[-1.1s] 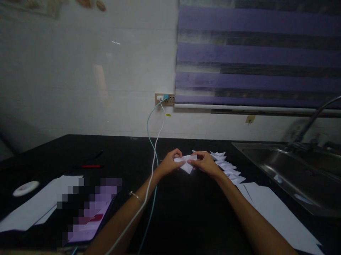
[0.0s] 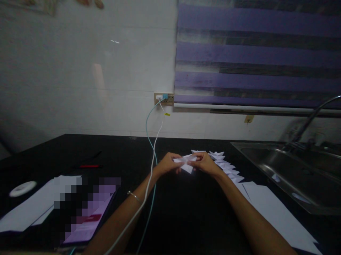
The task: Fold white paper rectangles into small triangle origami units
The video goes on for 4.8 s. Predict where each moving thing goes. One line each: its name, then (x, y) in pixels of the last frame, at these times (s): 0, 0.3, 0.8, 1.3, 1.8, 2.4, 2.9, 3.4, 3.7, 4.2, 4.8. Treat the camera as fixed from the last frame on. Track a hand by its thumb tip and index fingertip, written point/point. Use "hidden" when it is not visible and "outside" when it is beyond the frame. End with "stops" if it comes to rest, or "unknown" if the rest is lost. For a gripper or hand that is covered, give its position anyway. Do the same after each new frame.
left hand: (186, 164)/(184, 165) (184, 162)/(185, 162) (186, 160)/(184, 156) (184, 157)/(183, 155) (186, 160)/(184, 154) (183, 155)/(189, 163) (179, 150)/(190, 161) (180, 154)/(188, 163) (184, 158)/(193, 165) (187, 160)/(188, 169) (188, 160)/(183, 170)
right hand: (188, 162)/(187, 161) (189, 161)/(187, 160) (189, 159)/(186, 159) (189, 158)/(186, 155) (188, 159)/(186, 157) (191, 157)/(188, 155) (192, 159)/(186, 156) (192, 160)/(186, 160) (194, 160)/(188, 159) (192, 160)/(192, 143) (188, 159)/(188, 158)

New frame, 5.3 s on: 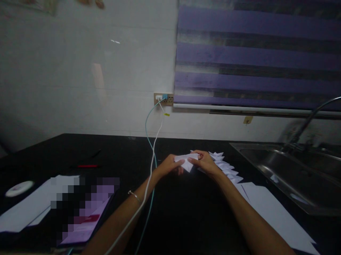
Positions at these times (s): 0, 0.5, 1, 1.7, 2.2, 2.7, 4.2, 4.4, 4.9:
white folded origami paper: (187, 161) (187, 157) (186, 159) (185, 154) (185, 153) (184, 151) stops
left hand: (186, 161)/(184, 170) (182, 156)/(178, 168) (186, 159)/(187, 158) (182, 156)/(183, 157) (182, 156)/(184, 152) (183, 155)/(184, 151) (181, 151)/(183, 153) (180, 151)/(181, 153) (181, 151)/(177, 144)
right hand: (189, 159)/(189, 157) (191, 157)/(191, 155) (189, 157)/(188, 156) (190, 155)/(188, 156) stops

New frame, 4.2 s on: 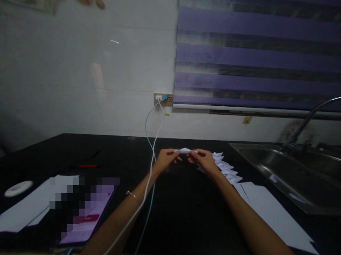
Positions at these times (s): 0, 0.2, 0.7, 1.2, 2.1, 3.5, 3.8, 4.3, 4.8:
left hand: (181, 151)/(182, 153) (180, 151)/(181, 153) (180, 151)/(176, 144) (183, 152)/(182, 152) (184, 154)/(181, 165) (175, 147)/(175, 162) (171, 146)/(173, 159) (179, 148)/(175, 159) (180, 150)/(180, 159)
right hand: (192, 152)/(189, 153) (191, 153)/(188, 153) (191, 153)/(191, 152) (189, 154)/(192, 150) (187, 156)/(188, 152) (185, 159)/(183, 164) stops

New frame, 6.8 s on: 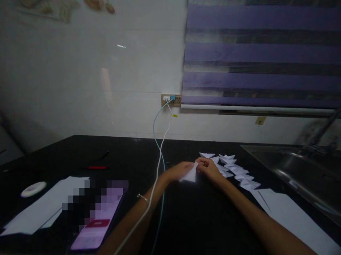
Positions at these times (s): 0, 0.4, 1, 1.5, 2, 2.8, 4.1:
white folded origami paper: (190, 174) (191, 169) (192, 169) (192, 176) (186, 162) (186, 159) (185, 157)
left hand: (194, 165)/(195, 173) (193, 161)/(191, 169) (194, 162)/(195, 169) (195, 162)/(193, 170) (183, 148)/(183, 158) (179, 147)/(179, 156) (187, 163)/(188, 162)
right hand: (195, 166)/(196, 166) (197, 159)/(199, 160) (195, 161)/(193, 163) (192, 163)/(192, 169) (190, 168)/(189, 171) (191, 165)/(190, 171) (191, 167)/(187, 166)

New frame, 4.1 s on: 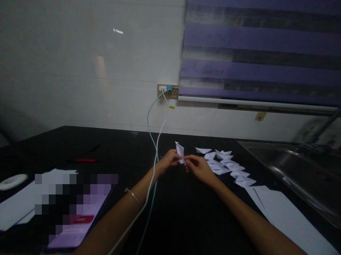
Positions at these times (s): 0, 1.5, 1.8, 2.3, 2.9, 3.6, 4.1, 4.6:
white folded origami paper: (180, 152) (186, 147) (183, 146) (187, 148) (186, 150) (183, 152) (181, 153) (185, 157)
left hand: (182, 158)/(183, 157) (188, 154)/(185, 161) (187, 152)/(183, 159) (189, 155)/(187, 163) (188, 153)/(187, 162) (186, 153)/(186, 154) (181, 154)/(185, 149) (187, 158)/(188, 159)
right hand: (186, 162)/(182, 161) (192, 155)/(189, 158) (189, 156)/(189, 159) (188, 158)/(189, 164) (191, 159)/(192, 162) (186, 162)/(186, 166) (185, 160)/(186, 169) (188, 160)/(187, 155)

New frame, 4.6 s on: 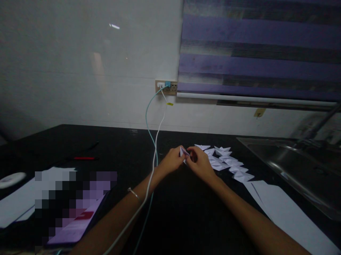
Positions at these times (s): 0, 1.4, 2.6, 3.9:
left hand: (186, 154)/(187, 155) (190, 151)/(192, 152) (188, 148)/(184, 165) (184, 148)/(185, 145)
right hand: (187, 156)/(186, 151) (191, 148)/(189, 152) (190, 150)/(191, 157) (189, 153)/(190, 147)

